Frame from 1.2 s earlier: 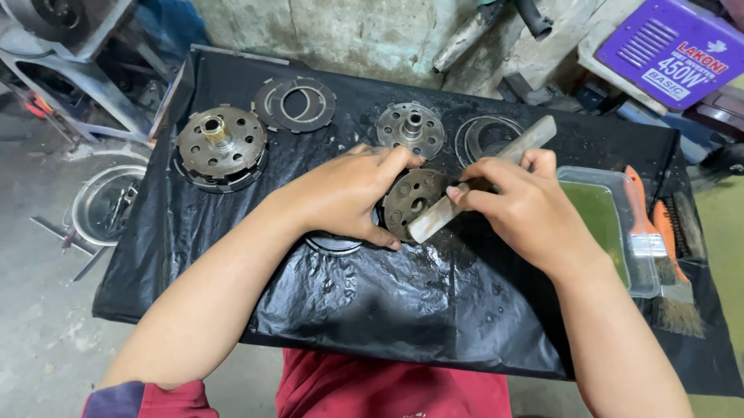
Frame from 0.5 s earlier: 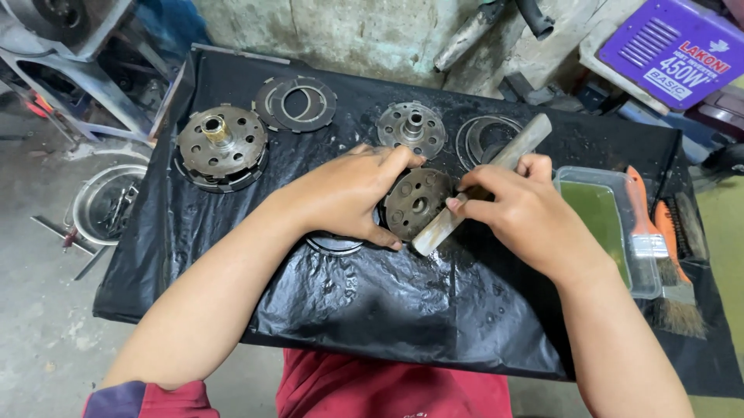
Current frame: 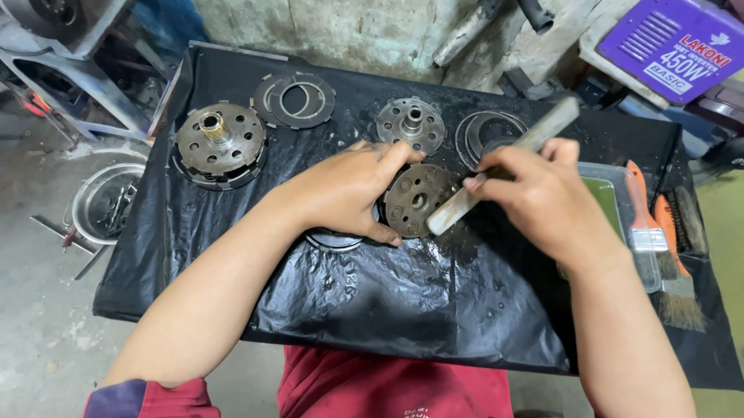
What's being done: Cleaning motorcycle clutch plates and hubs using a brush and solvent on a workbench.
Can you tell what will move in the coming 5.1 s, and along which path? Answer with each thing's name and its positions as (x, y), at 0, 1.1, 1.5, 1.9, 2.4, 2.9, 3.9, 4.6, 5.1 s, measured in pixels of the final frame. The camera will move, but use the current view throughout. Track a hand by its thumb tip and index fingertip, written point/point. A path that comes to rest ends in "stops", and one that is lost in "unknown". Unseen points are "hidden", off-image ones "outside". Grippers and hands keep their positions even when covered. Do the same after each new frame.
long wooden-handled scrub brush: (503, 165) (495, 171) (473, 185) (476, 184) (489, 170) (477, 184) (482, 180) (487, 180) (502, 188)
right hand: (479, 193)/(471, 192) (471, 189)/(474, 192) (450, 201)/(453, 194) (455, 205)/(454, 188) (469, 179)/(464, 176) (449, 207)/(456, 212) (460, 194)/(458, 195) (471, 192)/(457, 175) (485, 194)/(455, 184)

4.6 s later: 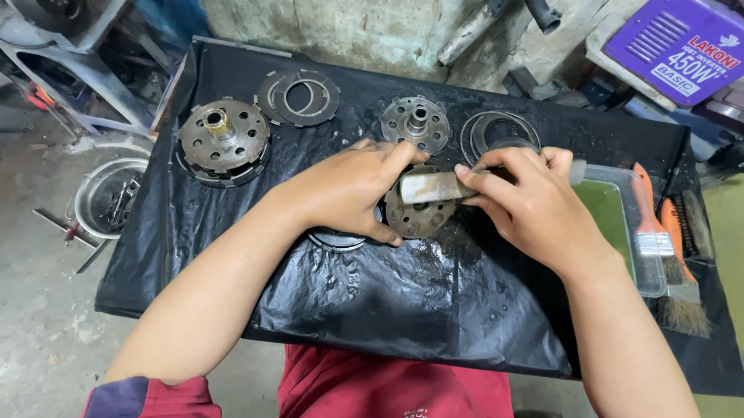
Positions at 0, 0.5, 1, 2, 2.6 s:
long wooden-handled scrub brush: (493, 181) (508, 189) (506, 184) (485, 190) (509, 174)
right hand: (476, 193)/(462, 175) (491, 196)/(460, 184) (485, 186)/(482, 169) (463, 201)/(507, 171) (490, 175)/(541, 163)

